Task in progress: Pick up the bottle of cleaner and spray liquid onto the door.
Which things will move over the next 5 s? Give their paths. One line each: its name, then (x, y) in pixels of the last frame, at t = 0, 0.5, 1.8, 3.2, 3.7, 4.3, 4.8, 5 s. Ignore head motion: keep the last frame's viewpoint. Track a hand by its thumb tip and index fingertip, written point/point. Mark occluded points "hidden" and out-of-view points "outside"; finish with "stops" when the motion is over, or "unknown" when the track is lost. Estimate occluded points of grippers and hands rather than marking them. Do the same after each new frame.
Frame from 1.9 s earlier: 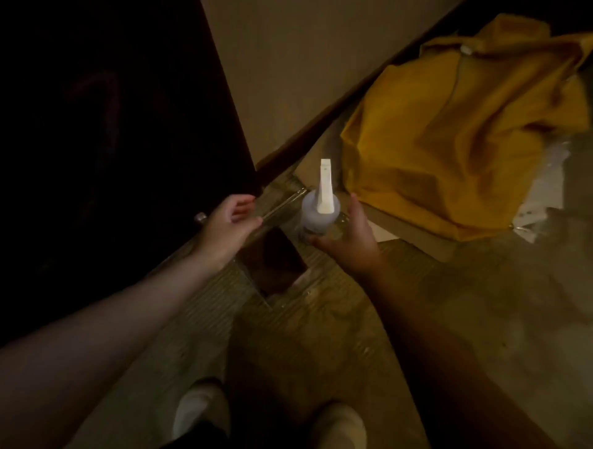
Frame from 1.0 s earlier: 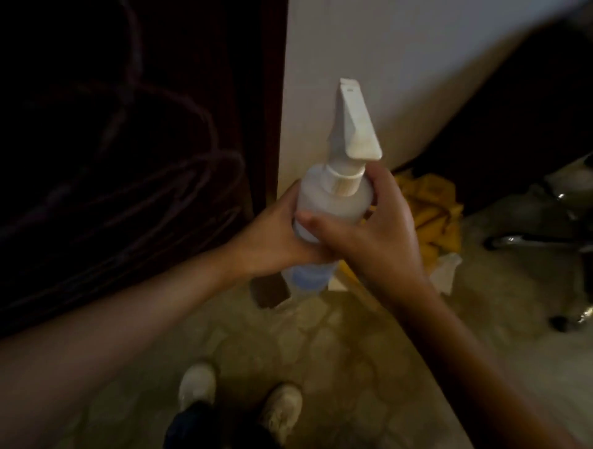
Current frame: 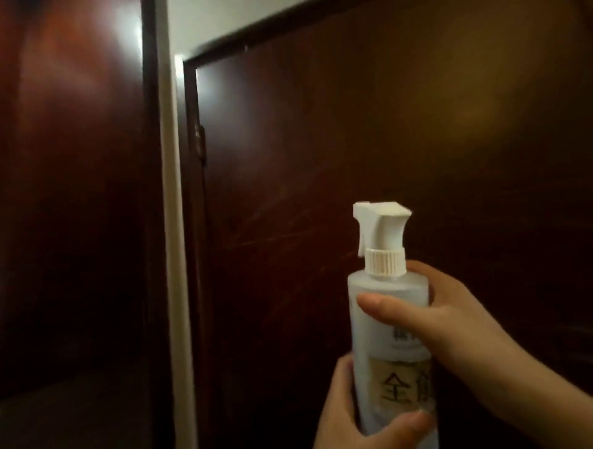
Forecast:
white spray bottle of cleaner: (391, 333) (374, 296) (352, 295) (549, 307) outside outside outside outside
left hand: outside/(381, 352) (411, 364)/(377, 294) (388, 345)/(362, 290) outside/(512, 283) outside outside unknown
right hand: (354, 303)/(363, 271) (339, 239)/(326, 222) (314, 200)/(307, 213) (490, 169)/(454, 193) outside/(560, 178) outside outside outside

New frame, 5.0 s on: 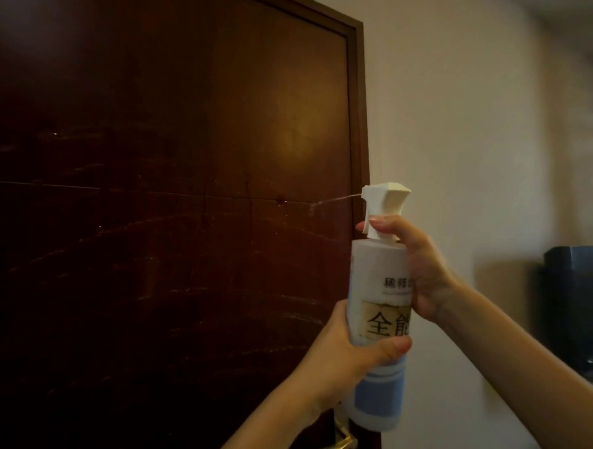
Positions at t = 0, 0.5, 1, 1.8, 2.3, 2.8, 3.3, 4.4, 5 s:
white spray bottle of cleaner: (380, 310) (398, 360) (371, 370) (263, 403) (199, 435) outside outside outside outside
left hand: (407, 333)/(378, 295) (430, 389)/(401, 348) (402, 400)/(376, 357) (294, 432)/(280, 376) outside/(227, 417) outside/(171, 446) outside outside outside
right hand: (369, 231)/(353, 229) (386, 279)/(367, 274) (358, 294)/(338, 281) (238, 322)/(231, 315) (172, 344)/(168, 339) (106, 371)/(107, 364) outside/(14, 409) outside outside

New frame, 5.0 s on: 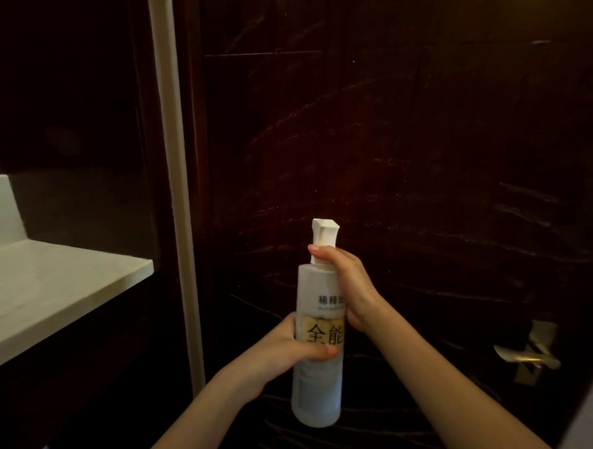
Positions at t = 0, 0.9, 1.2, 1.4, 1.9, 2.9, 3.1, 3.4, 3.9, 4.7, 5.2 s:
white spray bottle of cleaner: (320, 326) (431, 358) (455, 369) (470, 378) (535, 399) outside outside outside outside (377, 443) outside
left hand: (342, 345)/(334, 315) (453, 374)/(430, 334) (475, 392)/(451, 344) (490, 406)/(465, 352) (562, 428)/(532, 368) outside/(583, 420) outside/(554, 431) outside/(535, 433) outside/(487, 428) outside/(374, 414) outside/(324, 424)
right hand: (305, 249)/(305, 257) (424, 275)/(422, 283) (454, 288)/(438, 282) (471, 297)/(455, 293) (551, 315)/(522, 303) outside/(585, 352) (558, 375)/(546, 372) (538, 381)/(526, 370) (479, 379)/(466, 363) (364, 368)/(359, 356) (306, 377)/(305, 367)

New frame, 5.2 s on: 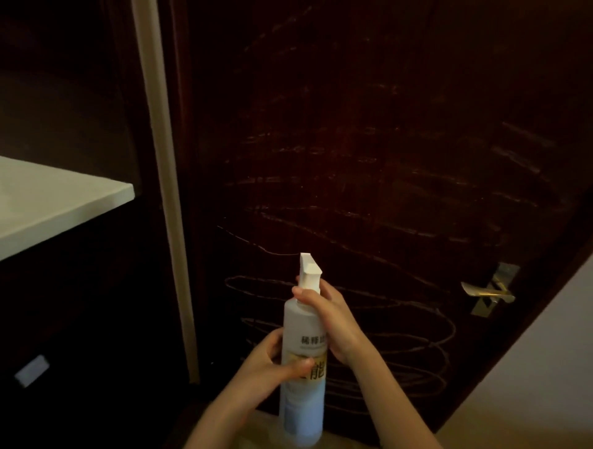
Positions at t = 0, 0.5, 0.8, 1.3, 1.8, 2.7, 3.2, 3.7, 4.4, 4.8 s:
white spray bottle of cleaner: (304, 352) (269, 353) (251, 345) (300, 351) (381, 375) (439, 412) (452, 426) (456, 439) outside outside
left hand: (321, 369)/(305, 334) (278, 361)/(272, 335) (263, 353)/(254, 326) (309, 363)/(302, 337) (389, 392)/(382, 360) (449, 433)/(441, 395) (460, 448)/(456, 411) outside/(461, 424) outside/(442, 437) outside/(406, 437)
right hand: (292, 291)/(290, 286) (248, 291)/(250, 290) (227, 287)/(231, 287) (294, 293)/(294, 289) (385, 320)/(381, 313) (445, 345)/(443, 342) (461, 359)/(458, 361) (464, 372)/(462, 369) (449, 382)/(442, 383) (405, 384)/(406, 390)

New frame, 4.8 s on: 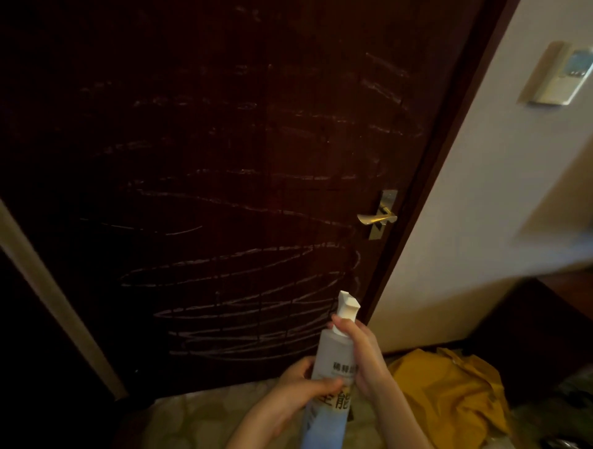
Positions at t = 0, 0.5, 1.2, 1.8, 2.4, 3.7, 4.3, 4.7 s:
white spray bottle of cleaner: (334, 375) (307, 387) (281, 393) (254, 407) (221, 423) (194, 417) outside (271, 440)
left hand: (342, 383)/(334, 362) (319, 386)/(308, 373) (292, 392)/(282, 378) (264, 404)/(258, 388) (230, 418)/(225, 400) (201, 414)/(197, 391) (256, 435)/(254, 420) (280, 429)/(276, 418)
right hand: (325, 321)/(327, 325) (302, 332)/(302, 336) (265, 340)/(270, 344) (231, 352)/(237, 350) (192, 367)/(199, 367) (169, 359)/(177, 354) (225, 379)/(233, 385) (252, 375)/(258, 378)

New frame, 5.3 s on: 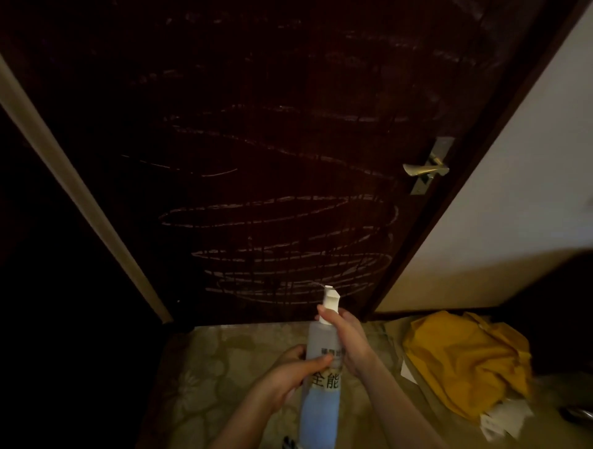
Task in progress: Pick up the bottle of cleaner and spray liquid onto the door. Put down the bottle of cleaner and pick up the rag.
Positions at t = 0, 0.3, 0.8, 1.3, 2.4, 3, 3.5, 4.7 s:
white spray bottle of cleaner: (323, 370) (333, 371) (359, 364) (371, 364) (444, 246) (393, 327) (388, 341) (394, 347)
left hand: (333, 362)/(328, 354) (343, 364)/(338, 356) (371, 358)/(365, 347) (384, 356)/(379, 343) (462, 243)/(450, 227) (398, 332)/(398, 319) (387, 349)/(390, 336) (352, 341)/(351, 339)
right hand: (314, 311)/(316, 319) (326, 313)/(325, 318) (352, 304)/(353, 308) (368, 297)/(371, 300) (464, 209)/(462, 213) (393, 314)/(399, 312) (384, 335)/(391, 331) (359, 344)/(359, 339)

